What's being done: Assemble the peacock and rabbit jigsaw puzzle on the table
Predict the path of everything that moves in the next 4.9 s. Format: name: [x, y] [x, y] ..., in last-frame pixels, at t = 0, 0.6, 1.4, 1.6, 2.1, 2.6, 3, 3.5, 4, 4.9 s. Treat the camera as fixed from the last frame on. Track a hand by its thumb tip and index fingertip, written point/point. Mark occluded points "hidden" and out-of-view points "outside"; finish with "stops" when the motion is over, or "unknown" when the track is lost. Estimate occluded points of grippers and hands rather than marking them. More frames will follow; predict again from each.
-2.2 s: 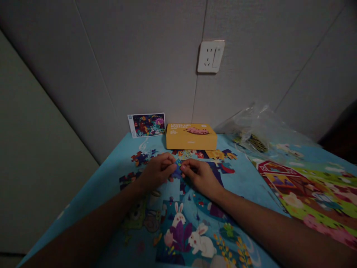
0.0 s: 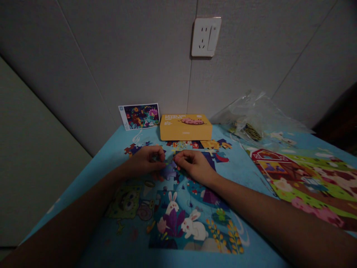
blue and purple puzzle piece: [168, 172] [172, 176] [162, 162] [165, 169] [168, 164] [164, 160] [162, 159] [162, 162] [167, 164] [165, 162]
left hand: [169, 167]/[162, 162] [169, 176]/[170, 167] [166, 155]/[167, 154] [170, 161]/[170, 156] [170, 163]/[169, 157] [172, 167]/[173, 153] [164, 169]/[165, 155] [159, 155]/[172, 159] [168, 172]/[168, 158] [164, 166]/[169, 160]
right hand: [174, 159]/[175, 165] [172, 163]/[172, 162] [173, 163]/[174, 164] [171, 164]/[172, 164] [173, 161]/[175, 164] [185, 145]/[188, 152] [183, 147]/[186, 154] stops

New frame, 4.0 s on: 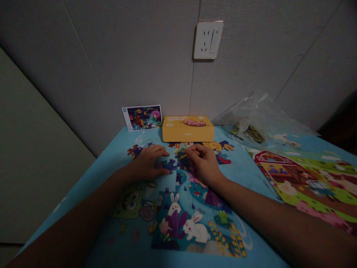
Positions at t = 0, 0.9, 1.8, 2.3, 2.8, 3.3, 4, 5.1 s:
blue and purple puzzle piece: [169, 165] [167, 163] [165, 166] [166, 163] [166, 157] stops
orange and navy puzzle piece: [226, 146] [226, 146] [226, 146] [226, 146] hidden hidden [228, 146] [236, 159]
left hand: [170, 174]/[170, 159] [167, 168]/[171, 161] [166, 175]/[168, 164] [158, 166]/[170, 162] [163, 159]/[167, 154] [159, 157]/[165, 153] stops
right hand: [185, 149]/[188, 156] [184, 150]/[188, 157] [185, 150]/[188, 157] [184, 152]/[186, 158] [220, 151]/[224, 147] [224, 162]/[227, 155] [223, 153]/[225, 147] [221, 147]/[219, 143]

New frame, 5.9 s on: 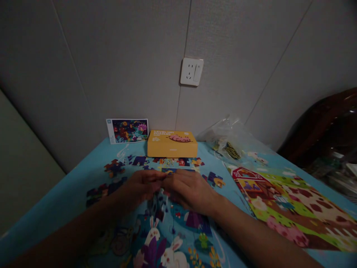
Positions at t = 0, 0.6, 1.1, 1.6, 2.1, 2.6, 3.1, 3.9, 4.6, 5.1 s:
red-brown puzzle piece: hidden [163, 174] [155, 178] [148, 170] [138, 184] hidden hidden hidden [140, 188] [140, 188]
blue and white patterned puzzle piece: hidden [173, 185] [172, 213] [171, 191] [168, 190] [167, 187] [168, 187] [163, 197] [204, 156] [200, 163]
left hand: [163, 184]/[167, 178] [159, 179]/[156, 167] [154, 173]/[153, 167] [147, 166]/[145, 163] [137, 175]/[141, 180] [138, 184]/[144, 188] [139, 186]/[149, 189] [146, 185]/[154, 188] [147, 168]/[147, 169] [144, 169]/[145, 172]
right hand: [171, 190]/[164, 190] [171, 195]/[175, 187] [176, 235]/[170, 206] [176, 195]/[170, 185] [173, 197]/[169, 181] [170, 191]/[169, 178] [170, 185]/[170, 175] [167, 192]/[165, 183] [209, 151]/[205, 150] [206, 163]/[204, 159]

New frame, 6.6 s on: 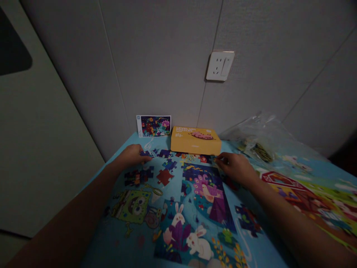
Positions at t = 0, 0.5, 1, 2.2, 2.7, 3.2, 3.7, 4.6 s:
yellow flower puzzle piece: hidden hidden hidden hidden hidden hidden [170, 153] [167, 194]
left hand: [151, 158]/[142, 157] [153, 152]/[146, 150] [140, 179]/[135, 172] [162, 160]/[163, 154] [162, 161]/[165, 152] [163, 158]/[166, 150] [169, 159]/[166, 154] [168, 188]/[171, 188]
right hand: [218, 160]/[217, 161] [230, 155]/[228, 157] [220, 166]/[225, 161] [216, 154]/[214, 141] [210, 164]/[206, 148] [209, 165]/[204, 153] [204, 168]/[199, 162] [193, 189]/[186, 178]

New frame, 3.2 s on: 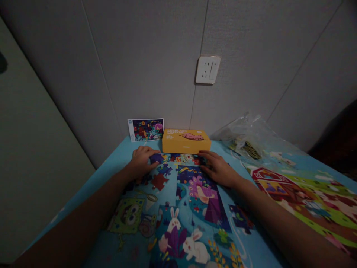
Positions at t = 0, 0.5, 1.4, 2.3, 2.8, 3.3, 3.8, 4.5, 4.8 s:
yellow flower puzzle piece: hidden [164, 157] [162, 200] [148, 242] [147, 237] [147, 241] stops
left hand: [157, 162]/[159, 154] [163, 162]/[160, 157] [162, 193]/[165, 193] [139, 256]/[152, 238] [138, 255]/[152, 236] [140, 252]/[151, 247] [127, 152]/[128, 151] [133, 158]/[133, 155] [139, 155]/[139, 155]
right hand: [202, 166]/[197, 154] [198, 170]/[193, 164] [188, 191]/[181, 181] [188, 186]/[181, 179] [187, 184]/[181, 178] [186, 183]/[180, 178] stops

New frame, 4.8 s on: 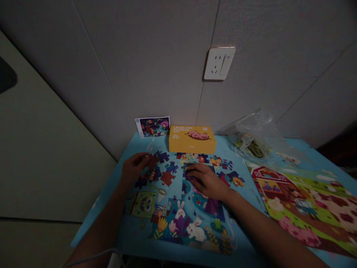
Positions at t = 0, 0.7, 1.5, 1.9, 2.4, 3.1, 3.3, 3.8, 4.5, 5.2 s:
red-brown puzzle piece: [151, 162] [166, 188] [167, 204] [165, 201] [163, 202] [164, 205] [164, 202] [162, 178] [159, 165] [160, 165]
left hand: [149, 158]/[149, 156] [166, 179]/[171, 178] [169, 198]/[175, 193] [168, 196]/[170, 195] [166, 199]/[155, 196] [166, 204]/[159, 197] [167, 198]/[169, 191] [163, 174]/[162, 173] [158, 163]/[154, 160] [159, 166]/[159, 165]
right hand: [192, 180]/[186, 178] [192, 180]/[187, 178] [192, 180]/[187, 178] [192, 181]/[187, 177] [192, 181]/[187, 178] [192, 180]/[187, 177] [192, 178]/[188, 177] [234, 166]/[237, 165] [232, 180]/[238, 179] [224, 172]/[226, 171]

